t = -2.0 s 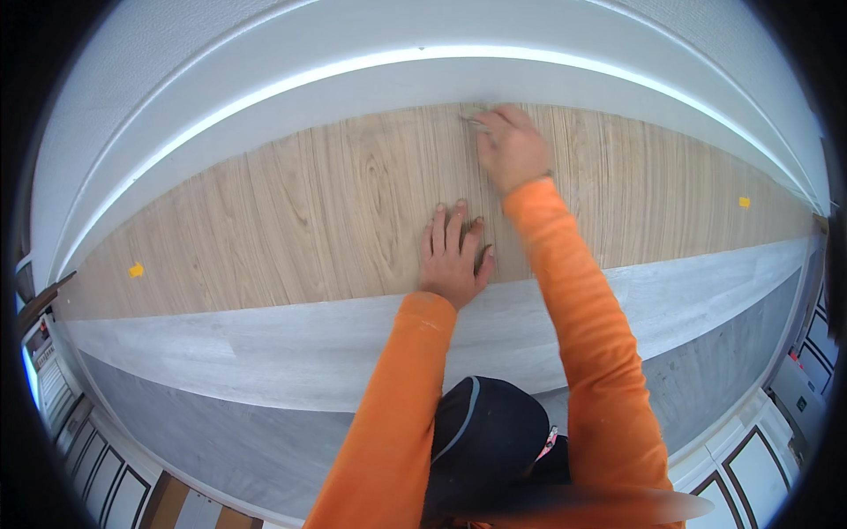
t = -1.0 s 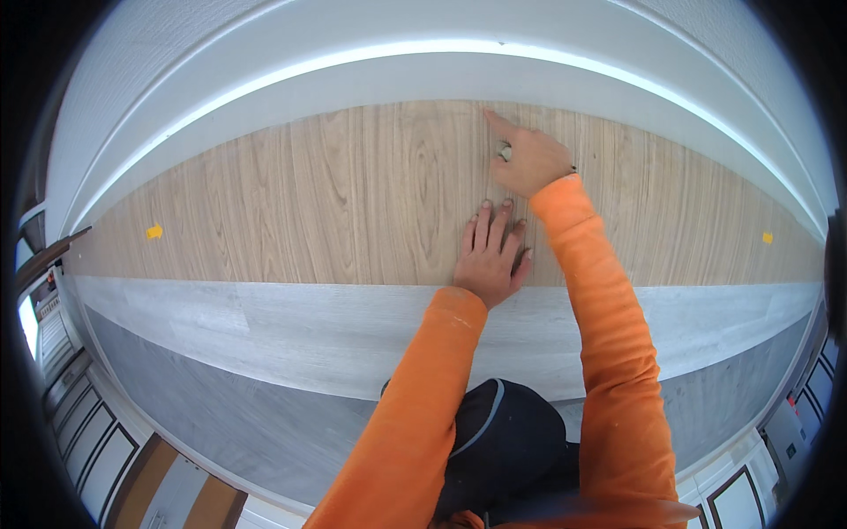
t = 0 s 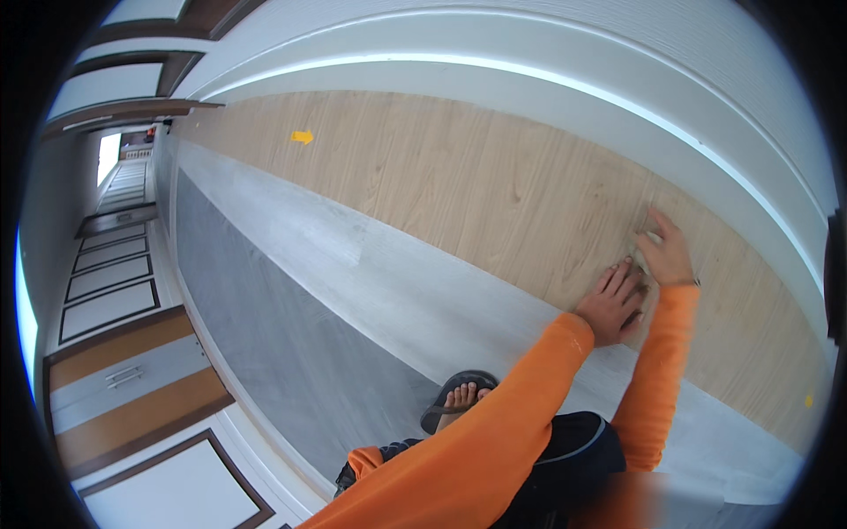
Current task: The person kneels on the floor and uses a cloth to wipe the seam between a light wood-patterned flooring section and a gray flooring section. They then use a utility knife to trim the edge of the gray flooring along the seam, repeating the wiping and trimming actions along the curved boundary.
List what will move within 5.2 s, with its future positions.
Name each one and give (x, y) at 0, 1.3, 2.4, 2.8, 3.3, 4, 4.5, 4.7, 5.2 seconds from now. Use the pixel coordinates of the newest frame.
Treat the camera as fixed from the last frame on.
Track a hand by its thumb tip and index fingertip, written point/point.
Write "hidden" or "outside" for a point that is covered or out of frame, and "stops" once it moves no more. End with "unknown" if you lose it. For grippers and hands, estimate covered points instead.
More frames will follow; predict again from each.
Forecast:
small gray-beige cloth: (647, 246) (543, 431) (484, 401) (471, 431) (479, 414) stops
red utility knife: (546, 508) (546, 508) (543, 497) (602, 457) (667, 250) (667, 224) (665, 235) (669, 223) (662, 229)
left hand: (638, 317)/(640, 289) (611, 353)/(622, 336) (492, 404)/(497, 397) (479, 437)/(489, 433) (485, 419)/(493, 411) stops
right hand: (637, 232)/(650, 202) (527, 433)/(551, 420) (537, 495)/(547, 498) (599, 455)/(604, 449) (666, 237)/(675, 227) (666, 216)/(671, 209) stops

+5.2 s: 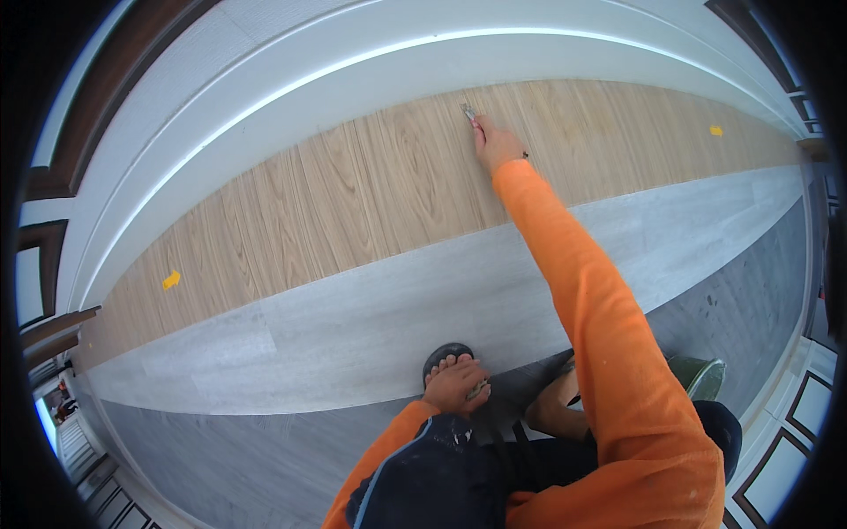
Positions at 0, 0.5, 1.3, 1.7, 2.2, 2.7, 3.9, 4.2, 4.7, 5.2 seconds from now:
red utility knife: (476, 126) (464, 125) (459, 127) (458, 128) (452, 125) (442, 117) (464, 122) (468, 125) (471, 124) (469, 113)
right hand: (475, 122)/(476, 117) (466, 126)/(467, 119) (461, 124)/(464, 119) (461, 125)/(464, 122) (455, 123)/(459, 119) (447, 119)/(450, 114) (467, 122)/(471, 118) (470, 123)/(472, 117) (471, 121)/(475, 118) (474, 115)/(479, 112)

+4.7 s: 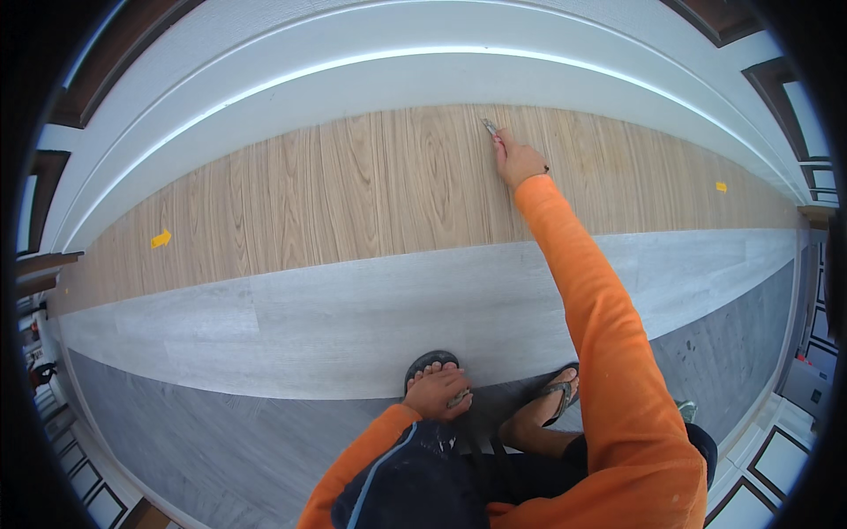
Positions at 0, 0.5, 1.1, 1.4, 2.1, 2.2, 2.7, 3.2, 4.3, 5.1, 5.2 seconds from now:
red utility knife: (498, 140) (498, 129) (506, 134) (507, 126) (517, 130) (515, 125) (524, 136) (514, 132) (504, 124) (486, 123) (487, 127)
right hand: (494, 136)/(497, 135) (497, 131)/(502, 129) (506, 135)/(508, 131) (509, 132)/(511, 127) (517, 133)/(521, 130) (517, 130)/(520, 127) (523, 132)/(526, 131) (516, 133)/(518, 131) (504, 129)/(506, 124) (486, 130)/(489, 124) (485, 134)/(488, 129)

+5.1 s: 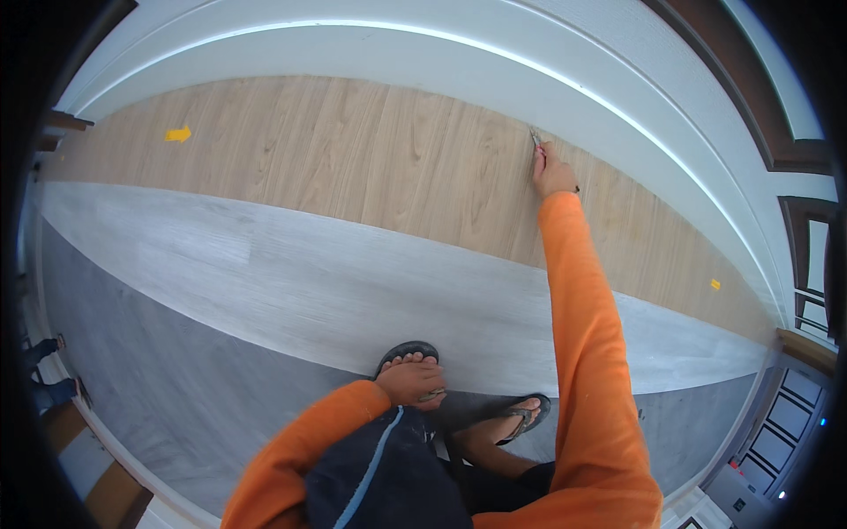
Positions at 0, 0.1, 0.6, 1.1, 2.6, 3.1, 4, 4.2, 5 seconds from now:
red utility knife: (539, 149) (538, 153) (528, 162) (522, 157) (512, 165) (501, 148) (488, 146) (474, 153) (483, 155)
right hand: (537, 155)/(540, 151) (535, 158)/(537, 154) (528, 158)/(532, 154) (520, 156)/(524, 149) (508, 162)/(513, 156) (498, 147)/(502, 140) (479, 145)/(484, 141) (470, 157)/(473, 150) (481, 155)/(484, 150)

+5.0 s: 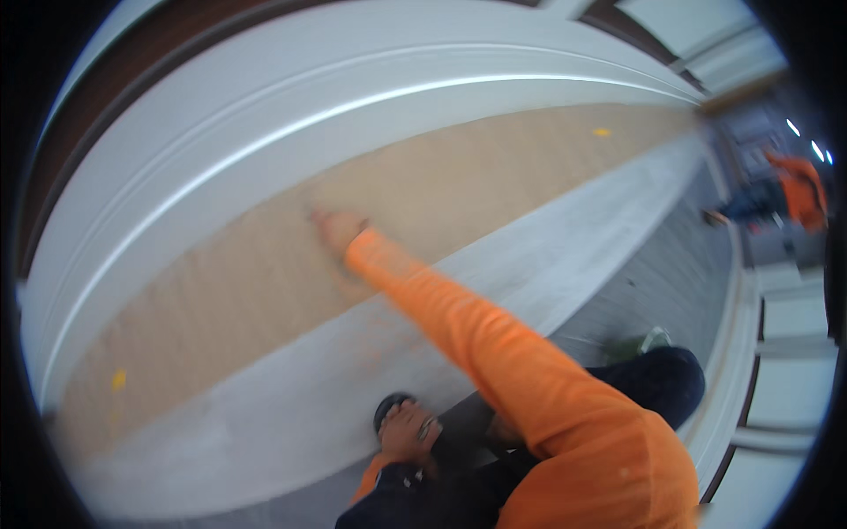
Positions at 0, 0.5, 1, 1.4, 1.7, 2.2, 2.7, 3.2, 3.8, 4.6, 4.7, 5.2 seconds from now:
red utility knife: (319, 218) (317, 208) (328, 204) (333, 203) (338, 200) (347, 189) (333, 208) (338, 336) (418, 237) (549, 230) (560, 249) (620, 347)
right hand: (317, 221)/(318, 213) (316, 211)/(317, 201) (326, 202)/(328, 196) (331, 204)/(332, 198) (336, 198)/(338, 191) (342, 196)/(345, 185) (332, 211)/(334, 203) (349, 343)/(335, 325) (418, 244)/(422, 229) (544, 230)/(553, 224) (558, 251)/(567, 245) (621, 353)/(625, 338)

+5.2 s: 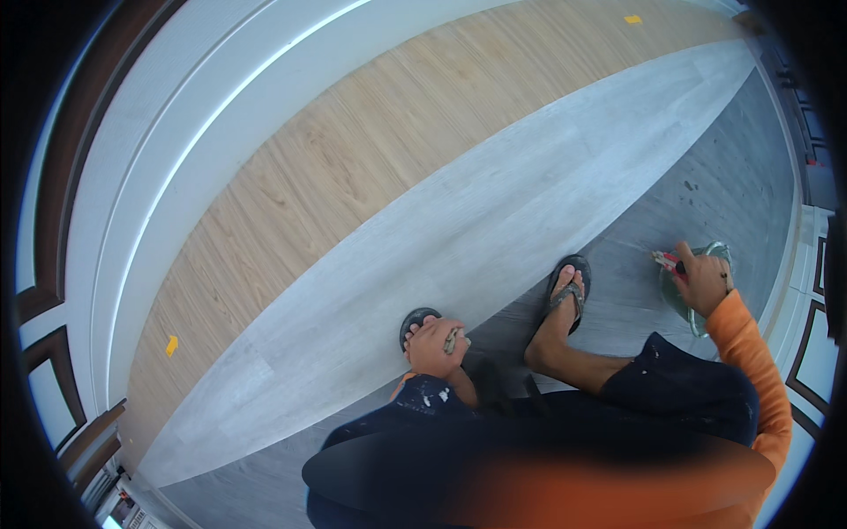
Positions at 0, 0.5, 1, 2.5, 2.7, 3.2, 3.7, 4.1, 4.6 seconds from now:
red utility knife: (674, 264) (569, 227) (532, 192) (548, 270) (542, 274) (532, 269) (533, 269) (538, 263) (530, 268)
right hand: (675, 272)/(679, 254) (567, 239)/(574, 221) (527, 199)/(531, 186) (541, 269)/(552, 247) (537, 270)/(549, 247) (530, 265)/(544, 237) (530, 265)/(546, 236) (532, 262)/(549, 233) (527, 265)/(542, 235)

